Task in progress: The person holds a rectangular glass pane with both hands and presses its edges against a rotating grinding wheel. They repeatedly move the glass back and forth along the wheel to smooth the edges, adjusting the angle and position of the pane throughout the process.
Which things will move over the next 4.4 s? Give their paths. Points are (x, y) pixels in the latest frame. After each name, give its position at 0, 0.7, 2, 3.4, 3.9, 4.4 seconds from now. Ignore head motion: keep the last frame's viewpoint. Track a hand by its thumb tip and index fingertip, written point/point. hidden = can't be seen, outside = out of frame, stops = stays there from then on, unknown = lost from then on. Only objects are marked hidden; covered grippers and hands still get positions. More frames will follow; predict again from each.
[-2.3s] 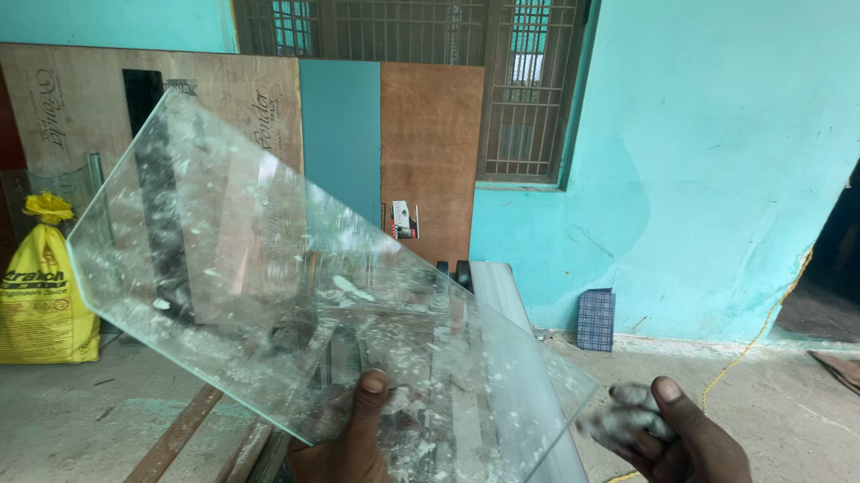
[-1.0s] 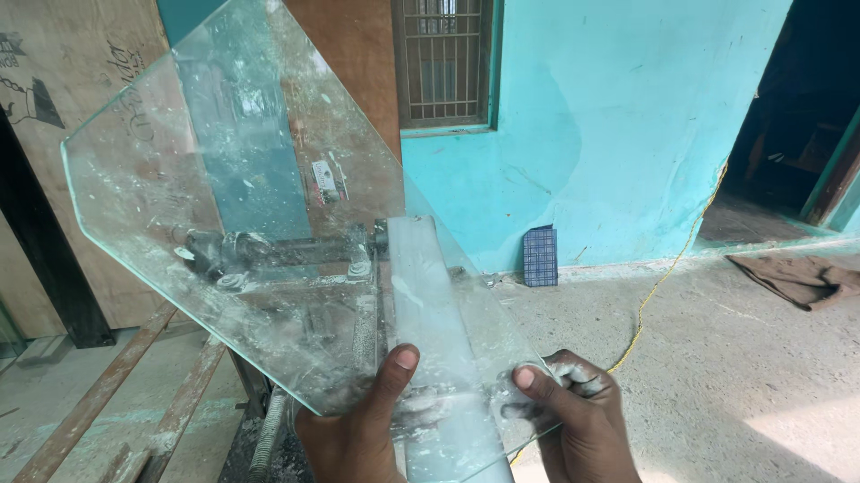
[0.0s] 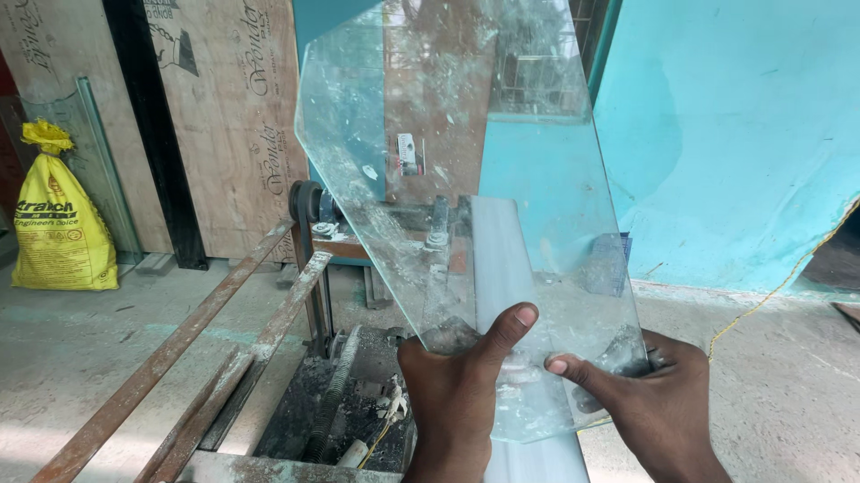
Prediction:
clear glass pane with cut corners: (470, 208) (399, 207) (373, 208) (454, 204) (484, 194) (516, 192)
left hand: (527, 315)/(490, 291) (474, 295)/(430, 279) (468, 311)/(414, 286) (515, 310)/(484, 293) (533, 316)/(505, 305) (548, 321)/(512, 304)
right hand: (558, 359)/(584, 355) (571, 318)/(577, 319) (523, 328)/(548, 329) (565, 334)/(572, 365) (577, 336)/(580, 375) (590, 342)/(582, 383)

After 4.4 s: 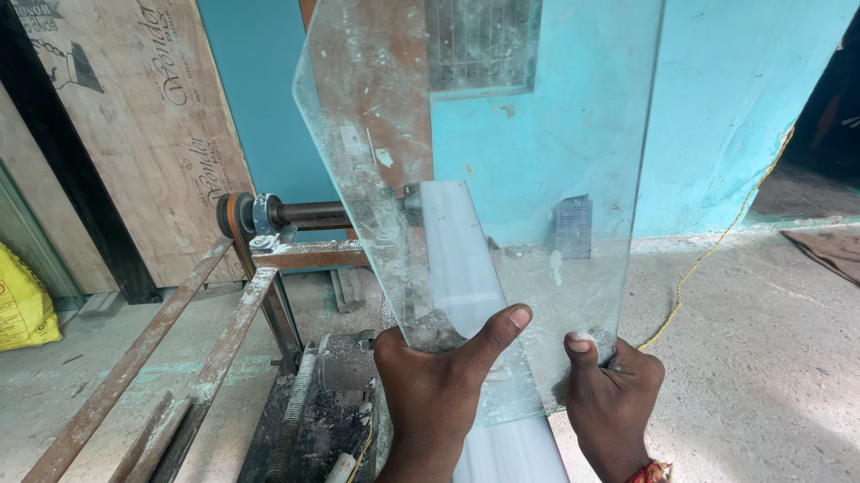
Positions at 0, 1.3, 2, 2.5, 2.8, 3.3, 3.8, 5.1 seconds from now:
clear glass pane with cut corners: (477, 174) (484, 179) (403, 198) (351, 221) (340, 223) (318, 238) (305, 241) (493, 184)
left hand: (519, 317)/(482, 299) (522, 321)/(486, 304) (489, 320)/(445, 294) (459, 323)/(405, 295) (444, 326)/(394, 299) (399, 321)/(372, 310) (398, 326)/(365, 309) (526, 315)/(493, 300)
right hand: (573, 329)/(571, 371) (579, 336)/(574, 383) (552, 329)/(568, 355) (529, 335)/(565, 357) (517, 335)/(553, 347) (504, 339)/(546, 318) (506, 344)/(551, 314) (584, 333)/(579, 370)

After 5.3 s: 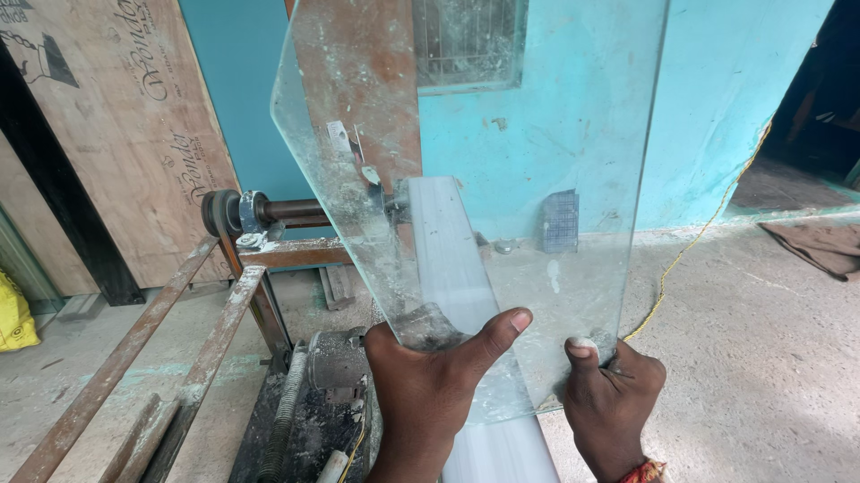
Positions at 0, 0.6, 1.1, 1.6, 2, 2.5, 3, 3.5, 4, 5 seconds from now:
clear glass pane with cut corners: (470, 181) (465, 184) (456, 185) (449, 182) (450, 181) (443, 186) (443, 186) (445, 188) (473, 185) (446, 190)
left hand: (516, 319)/(483, 302) (516, 319)/(480, 302) (514, 319)/(476, 304) (509, 317)/(465, 288) (507, 318)/(467, 295) (503, 318)/(460, 288) (502, 320)/(465, 296) (499, 319)/(461, 296) (508, 318)/(471, 299) (504, 318)/(460, 287)
right hand: (573, 334)/(574, 373) (573, 332)/(573, 365) (570, 330)/(574, 361) (566, 329)/(573, 363) (566, 329)/(572, 363) (565, 328)/(570, 361) (563, 328)/(568, 358) (560, 329)/(565, 358) (575, 328)/(575, 367) (572, 328)/(579, 359)

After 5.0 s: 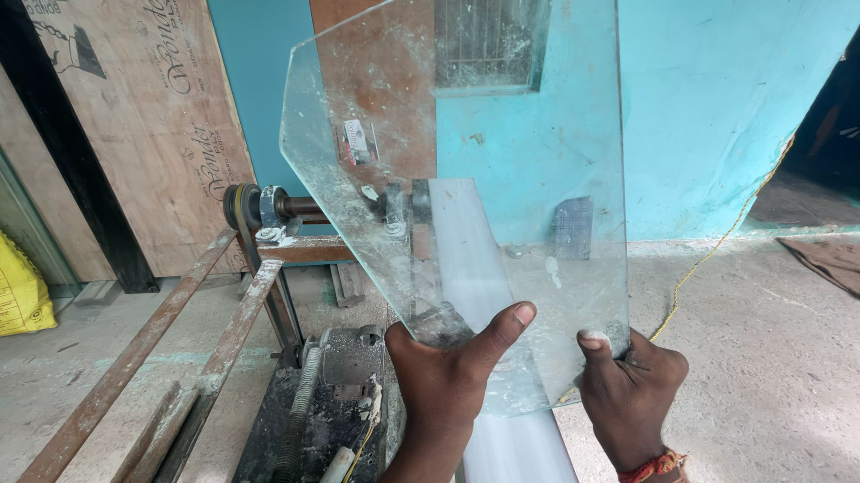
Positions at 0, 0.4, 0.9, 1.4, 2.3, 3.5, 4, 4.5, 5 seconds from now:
clear glass pane with cut corners: (468, 188) (469, 191) (460, 192) (457, 193) (442, 198) (424, 204) (419, 207) (433, 202) (453, 199)
left hand: (522, 311)/(479, 280) (525, 316)/(478, 279) (524, 312)/(481, 284) (519, 312)/(469, 275) (511, 316)/(460, 275) (493, 307)/(452, 279) (493, 315)/(446, 274) (496, 309)/(451, 274) (503, 308)/(459, 279)
right hand: (584, 326)/(590, 357) (584, 327)/(592, 359) (583, 325)/(587, 346) (580, 325)/(586, 351) (569, 326)/(584, 346) (560, 321)/(575, 337) (558, 327)/(577, 325) (564, 324)/(580, 332) (568, 321)/(580, 348)

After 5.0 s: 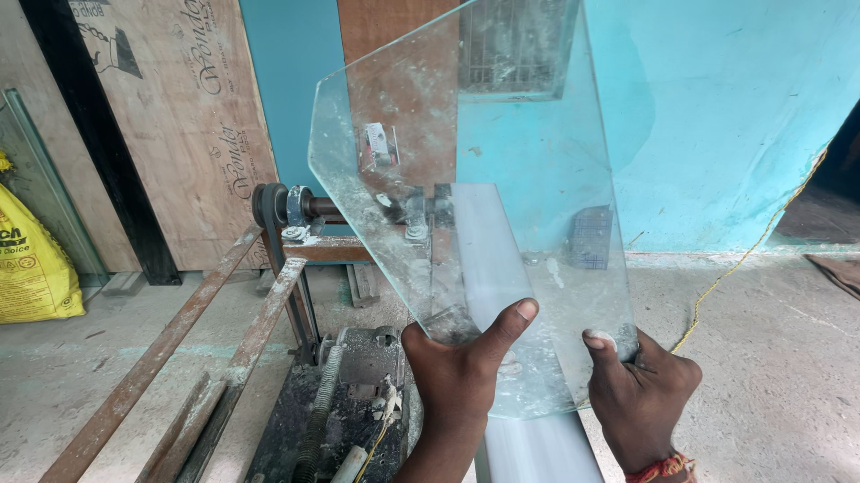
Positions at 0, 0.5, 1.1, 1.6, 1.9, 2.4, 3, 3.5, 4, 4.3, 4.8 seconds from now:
clear glass pane with cut corners: (477, 201) (507, 193) (516, 194) (508, 194) (505, 197) (501, 197) (505, 196) (510, 198) (498, 199) (507, 200) (507, 199)
left hand: (526, 310)/(482, 280) (543, 307)/(502, 283) (544, 312)/(507, 293) (541, 311)/(501, 287) (541, 310)/(499, 288) (540, 309)/(498, 292) (542, 312)/(505, 299) (545, 313)/(500, 284) (539, 317)/(505, 298) stops
right hand: (588, 326)/(599, 353) (597, 329)/(602, 364) (603, 332)/(604, 364) (602, 330)/(606, 367) (601, 331)/(606, 366) (599, 329)/(604, 364) (599, 329)/(606, 368) (603, 334)/(610, 370) stops

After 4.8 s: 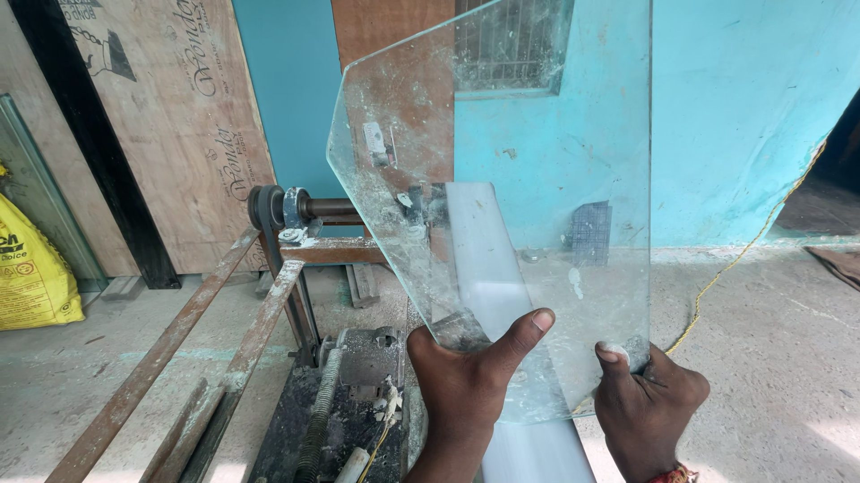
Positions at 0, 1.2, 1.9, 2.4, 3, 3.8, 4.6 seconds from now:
clear glass pane with cut corners: (505, 199) (350, 225) (361, 283) (349, 310) (327, 323) (344, 340) (336, 327)
left hand: (541, 318)/(504, 299) (441, 295)/(415, 282) (340, 302)/(374, 315) (300, 328)/(320, 333) (299, 349)/(305, 349) (288, 355)/(306, 366) (295, 352)/(313, 360)
right hand: (600, 339)/(610, 372) (695, 246)/(675, 274) (613, 252)/(624, 292) (542, 314)/(558, 326) (534, 315)/(565, 327) (514, 319)/(559, 328) (549, 319)/(583, 334)

